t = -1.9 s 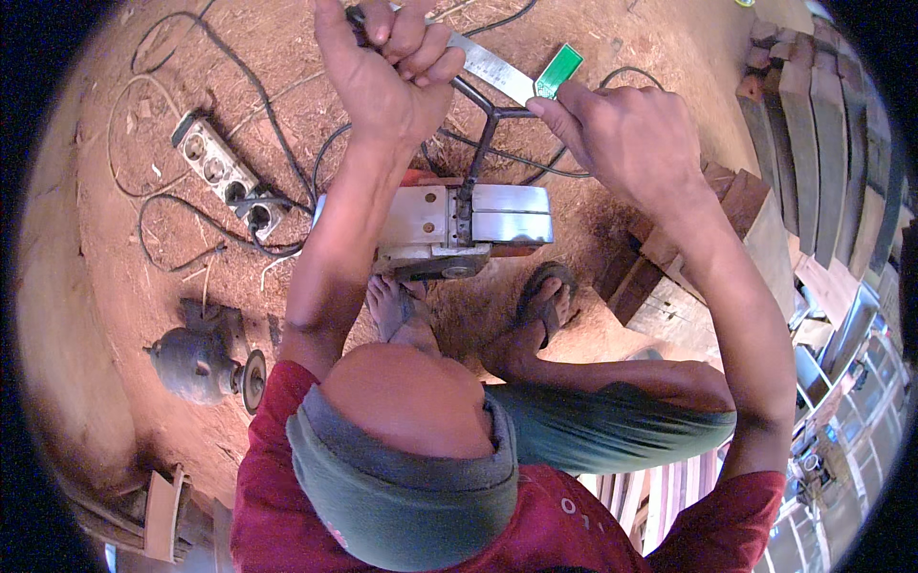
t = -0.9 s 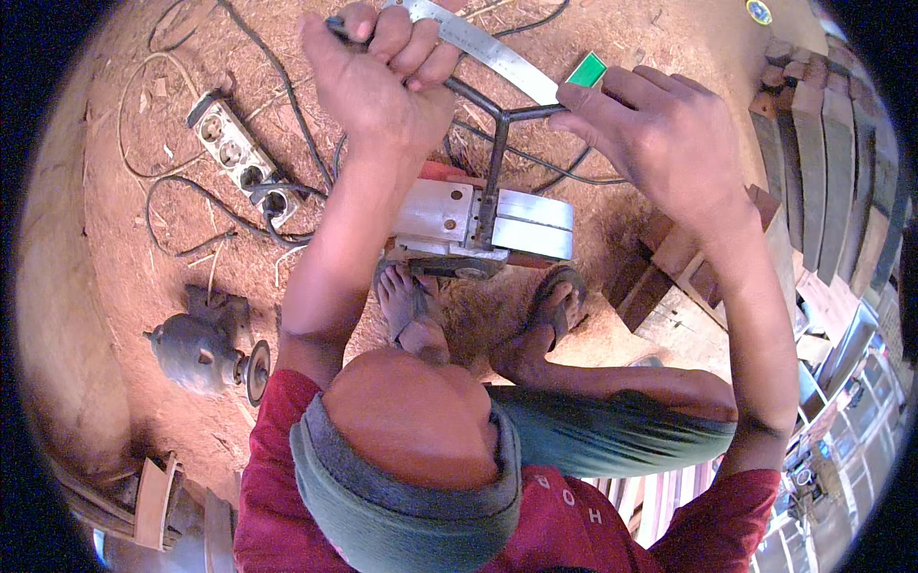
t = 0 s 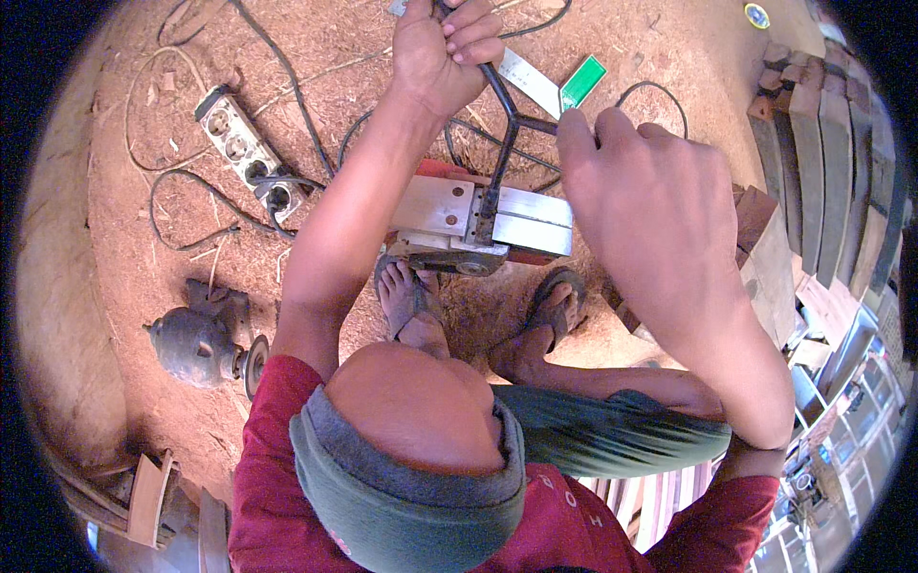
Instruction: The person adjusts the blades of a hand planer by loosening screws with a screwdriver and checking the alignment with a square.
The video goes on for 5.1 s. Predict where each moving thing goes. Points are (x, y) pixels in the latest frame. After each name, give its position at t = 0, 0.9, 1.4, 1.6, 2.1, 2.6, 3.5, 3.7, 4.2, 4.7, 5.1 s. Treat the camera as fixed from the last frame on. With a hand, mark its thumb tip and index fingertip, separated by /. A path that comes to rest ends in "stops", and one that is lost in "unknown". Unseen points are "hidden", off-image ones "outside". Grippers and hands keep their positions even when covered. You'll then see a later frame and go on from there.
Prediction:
orange and silver electric hand planer: (456, 215) (456, 215) (456, 215) (456, 215) (453, 206) (443, 197) (641, 381) (616, 355) (632, 331) (641, 350) (634, 337)
black Y-shaped socket wrench: (515, 120) (514, 103) (483, 61) (508, 99) (608, 72) (754, 181) (741, 412) (716, 393) (790, 300) (752, 289) (772, 331)
left hand: outside/(441, 1) (310, 19)/(394, 70) (553, 188)/(589, 158) (646, 190)/(674, 148) (430, 269)/(448, 189) (397, 245)/(430, 147) (522, 310)/(688, 388) (504, 290)/(676, 357) (526, 415)/(568, 384) (550, 413)/(574, 372) (541, 402)/(561, 360)
right hand: (588, 157)/(599, 158) (584, 103)/(614, 124) (512, 69)/(511, 36) (508, 168)/(492, 142) (571, 95)/(556, 76) (734, 172)/(716, 169) (671, 452)/(695, 403) (641, 427)/(676, 390) (783, 295)/(768, 271) (749, 288)/(751, 291) (725, 348)/(739, 328)

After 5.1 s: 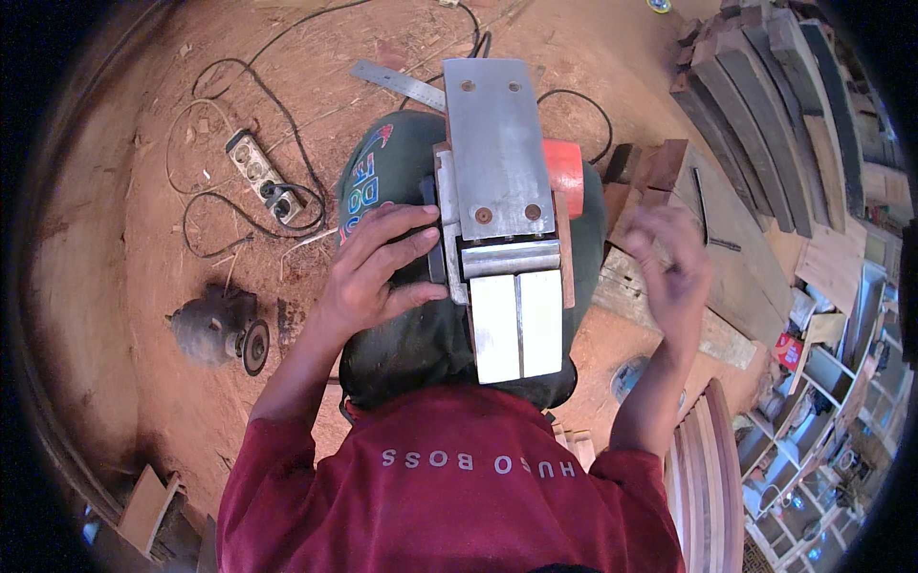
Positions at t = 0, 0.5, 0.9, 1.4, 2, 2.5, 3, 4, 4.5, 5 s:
orange and silver electric hand planer: (503, 222) (489, 207) (486, 207) (500, 222) (506, 217) (506, 216) (506, 216) (501, 206) (504, 191) (496, 195)
left hand: (444, 294)/(432, 230) (446, 299)/(440, 246) (447, 301)/(443, 256) (461, 288)/(459, 265) (457, 279)/(460, 258) (443, 315)/(461, 266) (437, 316)/(459, 278) (439, 317)/(461, 280) (436, 319)/(456, 284) (433, 317)/(451, 283)
right hand: (632, 244)/(639, 221) (513, 279)/(507, 265) (504, 279)/(501, 263) (554, 276)/(546, 255) (565, 274)/(555, 246) (566, 283)/(557, 252) (567, 275)/(554, 253) (539, 273)/(531, 258) (501, 288)/(497, 271) (498, 288)/(493, 272)

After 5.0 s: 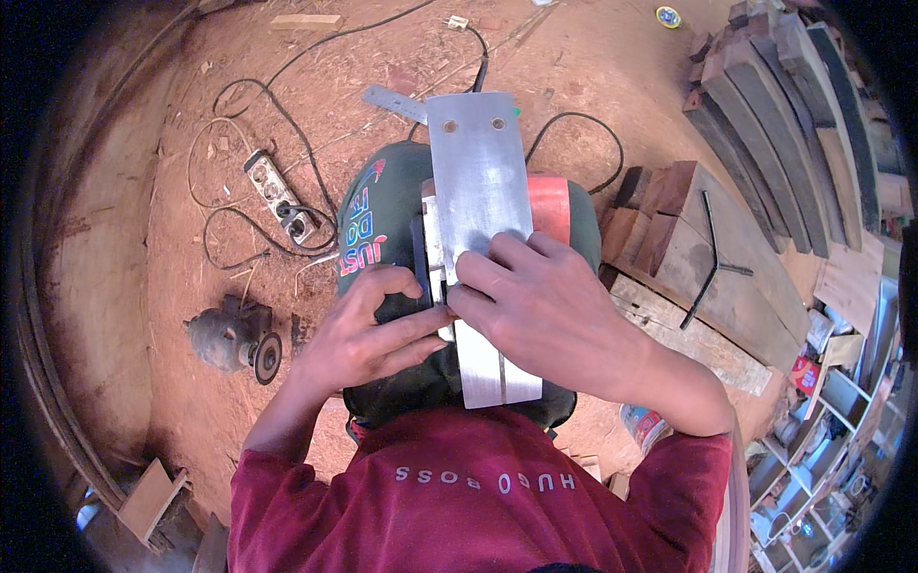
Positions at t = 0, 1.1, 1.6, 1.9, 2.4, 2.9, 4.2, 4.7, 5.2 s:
orange and silver electric hand planer: (485, 229) (471, 252) (494, 235) (505, 236) (507, 249) stops
steel try square with green handle: (402, 105) (405, 108) (578, 103) (691, 202) (584, 248) (555, 241) (551, 237) (554, 238) (671, 247)
left hand: (428, 343)/(443, 313) (410, 317)/(419, 306) (433, 309)/(440, 271) (448, 301)/(451, 258) (453, 320)/(446, 260) (454, 320)/(447, 265) (446, 319)/(446, 282) stops
right hand: (485, 320)/(482, 304) (498, 147)/(506, 100) (635, 119)/(624, 121) (790, 320)/(777, 296) (720, 421)/(728, 386) (675, 436)/(691, 414) (641, 439)/(664, 423) (627, 440)/(661, 426) (695, 467)/(700, 410)

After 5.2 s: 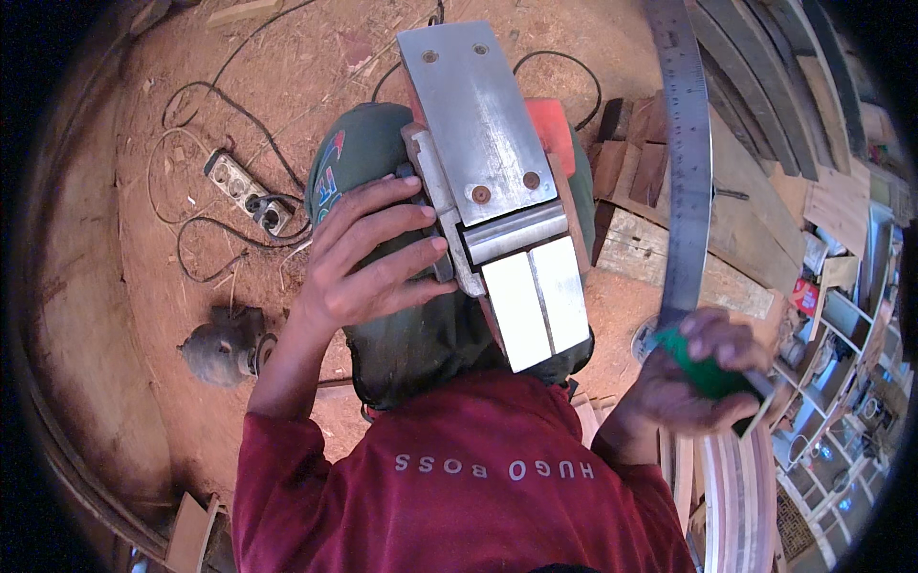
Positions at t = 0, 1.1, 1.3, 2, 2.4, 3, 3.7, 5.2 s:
orange and silver electric hand planer: (499, 198) (561, 173) (548, 137) (549, 111) (553, 115) (556, 120) (560, 133) (564, 213)
steel try square with green handle: (688, 172) (729, 179) (735, 198) (735, 198) (735, 198) (735, 198) (735, 198) (716, 171)
left hand: (445, 281)/(438, 241) (466, 194)/(556, 91) (486, 166)/(526, 43) (498, 131)/(526, 23) (504, 133)/(528, 27) (505, 144)/(536, 29) (504, 166)/(535, 38) (489, 255)/(557, 126)
right hand: (739, 402)/(735, 341) (652, 216)/(681, 195) (591, 221)/(608, 186) (581, 130)/(631, 141) (580, 124)/(633, 148) (584, 127)/(631, 159) (585, 165)/(638, 161) (677, 244)/(696, 215)

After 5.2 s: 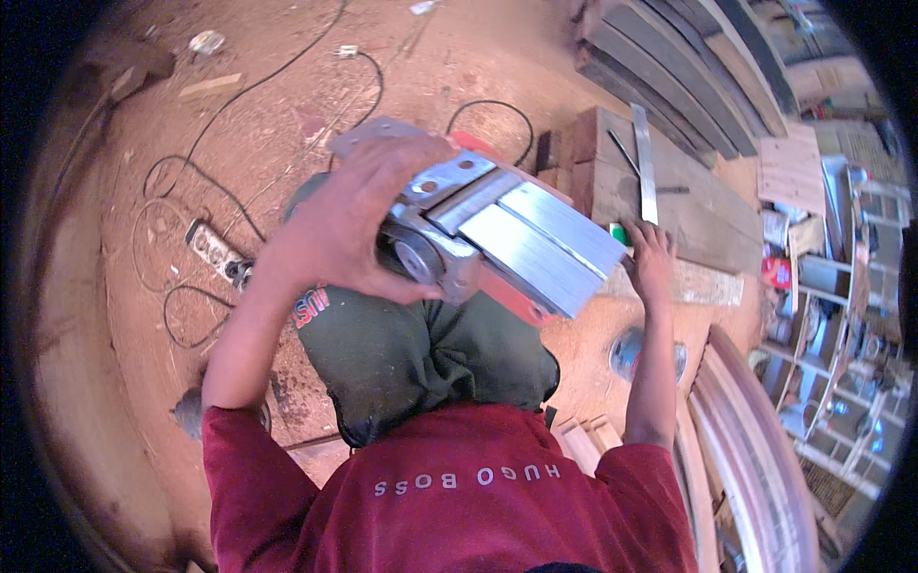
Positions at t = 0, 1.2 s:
steel try square with green handle: (647, 172) (556, 151)
left hand: (428, 280)/(457, 158) (456, 311)/(444, 262)
right hand: (624, 250)/(636, 218) (763, 145)/(726, 135)

